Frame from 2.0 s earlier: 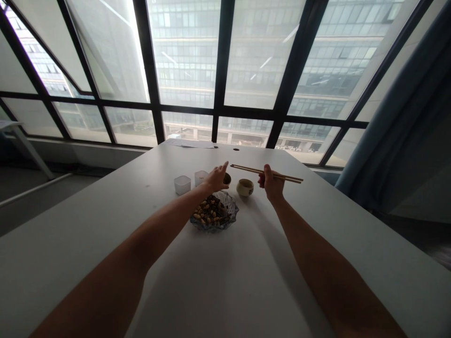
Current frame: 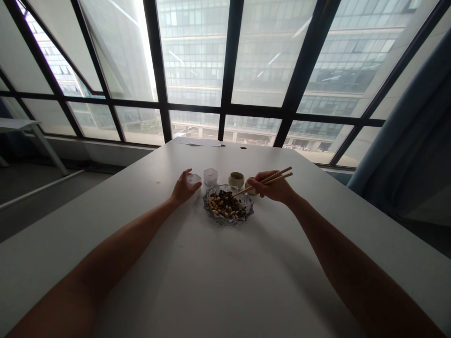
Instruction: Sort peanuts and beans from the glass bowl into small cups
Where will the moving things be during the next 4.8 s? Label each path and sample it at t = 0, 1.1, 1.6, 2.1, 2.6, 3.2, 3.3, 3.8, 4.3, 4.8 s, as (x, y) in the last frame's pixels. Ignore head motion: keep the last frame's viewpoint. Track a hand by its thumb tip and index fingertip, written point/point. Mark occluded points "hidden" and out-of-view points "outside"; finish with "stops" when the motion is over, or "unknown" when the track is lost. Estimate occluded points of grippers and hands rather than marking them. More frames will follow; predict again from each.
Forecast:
pair of wooden chopsticks: (263, 182) (269, 176) (271, 176) (271, 176) (277, 173) (280, 173) (280, 172) (292, 170) (302, 171) (301, 170)
round cream ceramic cup: (252, 191) (252, 191) (252, 191) (252, 191) (252, 191) (252, 191) (252, 191) (252, 191) (258, 186) (261, 187)
left hand: (200, 183)/(192, 170) (201, 186)/(191, 175) (198, 186)/(194, 172) (198, 184)/(189, 170) (211, 177)/(204, 162) (211, 180)/(218, 164) (211, 181)/(217, 164) (222, 174)/(218, 162) (257, 195)/(261, 172) (259, 195)/(265, 167)
right hand: (245, 183)/(251, 189) (258, 168)/(260, 179) (265, 166)/(267, 174) (265, 166)/(266, 174) (270, 163)/(272, 171) (274, 161)/(274, 170) (274, 162)/(274, 170) (282, 158)/(283, 169) (290, 160)/(293, 171) (286, 160)/(288, 174)

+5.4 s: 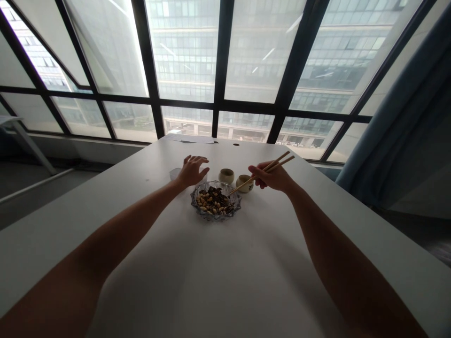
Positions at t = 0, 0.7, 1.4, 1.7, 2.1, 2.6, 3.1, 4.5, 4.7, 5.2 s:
pair of wooden chopsticks: (263, 173) (258, 174) (252, 179) (253, 179) (270, 164) (273, 163) (244, 183) (247, 180) (249, 178) (244, 181)
translucent plastic cup: (175, 175) (178, 176) (180, 178) (180, 178) (180, 177) (180, 178) (180, 177) (184, 178) stops
left hand: (209, 169)/(210, 163) (185, 182)/(173, 168) (185, 182)/(174, 169) (185, 182)/(174, 169) (184, 183)/(174, 169) (184, 183)/(174, 169) (185, 182)/(176, 169) (187, 184)/(179, 170) stops
right hand: (246, 168)/(254, 179) (242, 169)/(250, 181) (235, 176)/(245, 187) (235, 175)/(245, 187) (254, 156)/(258, 170) (257, 153)/(262, 167) (228, 178)/(238, 189) (231, 176)/(240, 184) (234, 172)/(241, 183) (229, 179)/(236, 187)

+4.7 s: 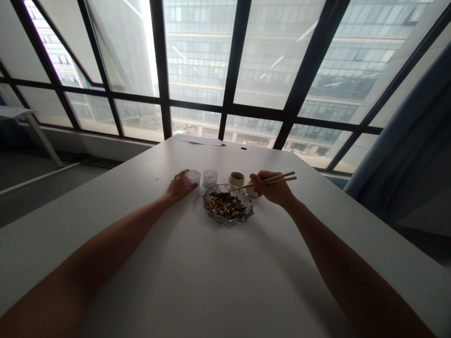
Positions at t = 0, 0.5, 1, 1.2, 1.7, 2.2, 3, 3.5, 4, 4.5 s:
right hand: (249, 176)/(254, 187) (244, 183)/(249, 191) (249, 176)/(255, 186) (255, 172)/(258, 184) (262, 166)/(262, 176) (257, 170)/(259, 181) (257, 171)/(260, 182) (258, 171)/(260, 181) stops

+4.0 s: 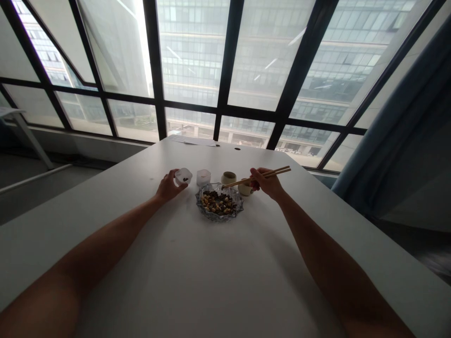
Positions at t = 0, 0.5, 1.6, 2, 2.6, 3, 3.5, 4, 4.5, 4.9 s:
pair of wooden chopsticks: (256, 177) (258, 178) (256, 180) (254, 182) (259, 176) (272, 171) (281, 170) (267, 175) (262, 176) (255, 180)
round cream ceramic cup: (228, 178) (228, 178) (228, 178) (228, 178) (228, 178) (228, 178) (235, 171) (236, 174) (231, 179) (230, 178)
left hand: (186, 184)/(179, 171) (185, 185)/(180, 172) (187, 181)/(177, 168) (204, 181)/(200, 166) (208, 179)/(209, 163) (227, 181)/(224, 167) (232, 181)/(236, 166) (238, 185)/(234, 172) (234, 181)/(226, 170) (193, 178)/(187, 165)
right hand: (250, 169)/(252, 179) (250, 169)/(252, 179) (247, 172)/(251, 182) (244, 175)/(249, 184) (254, 166)/(254, 177) (266, 162)/(265, 172) (274, 159)/(273, 171) (259, 167)/(260, 175) (251, 166)/(252, 181) (246, 170)/(248, 184)

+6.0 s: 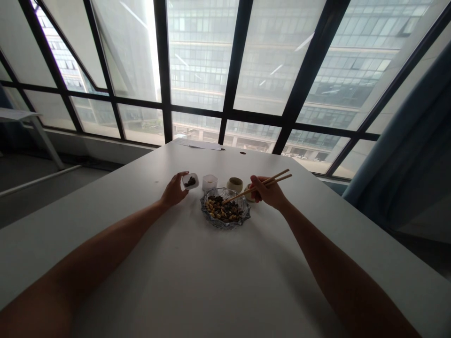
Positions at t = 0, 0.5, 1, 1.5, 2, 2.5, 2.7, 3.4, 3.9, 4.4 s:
pair of wooden chopsticks: (258, 186) (281, 177) (294, 174) (291, 174) (288, 178) (262, 187) (262, 184) (256, 189) (253, 191) (252, 191)
left hand: (188, 188)/(188, 174) (193, 185)/(182, 169) (258, 202)/(257, 179) (257, 201)/(264, 174) (258, 202)/(259, 180) (202, 173)/(198, 164) (194, 184)/(185, 170) (193, 189)/(185, 174) stops
right hand: (250, 176)/(251, 189) (274, 163)/(271, 178) (282, 160)/(284, 177) (277, 164)/(280, 179) (274, 163)/(276, 184) (246, 181)/(252, 192) (250, 175)/(251, 188) (244, 181)/(248, 192) (239, 187)/(244, 196) (239, 186)/(243, 195)

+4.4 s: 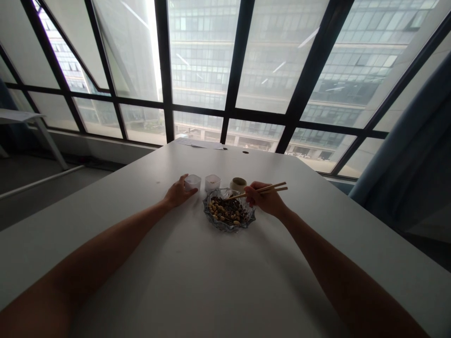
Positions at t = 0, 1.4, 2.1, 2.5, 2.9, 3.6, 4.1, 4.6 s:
pair of wooden chopsticks: (256, 192) (256, 193) (225, 193) (260, 186) (262, 193) (275, 184) (232, 187) (246, 190)
right hand: (244, 188)/(247, 196) (241, 189)/(247, 200) (212, 188)/(215, 195) (247, 173)/(245, 187) (248, 185)/(257, 199) (266, 170)/(264, 185) (222, 178)/(224, 188) (231, 185)/(235, 196)

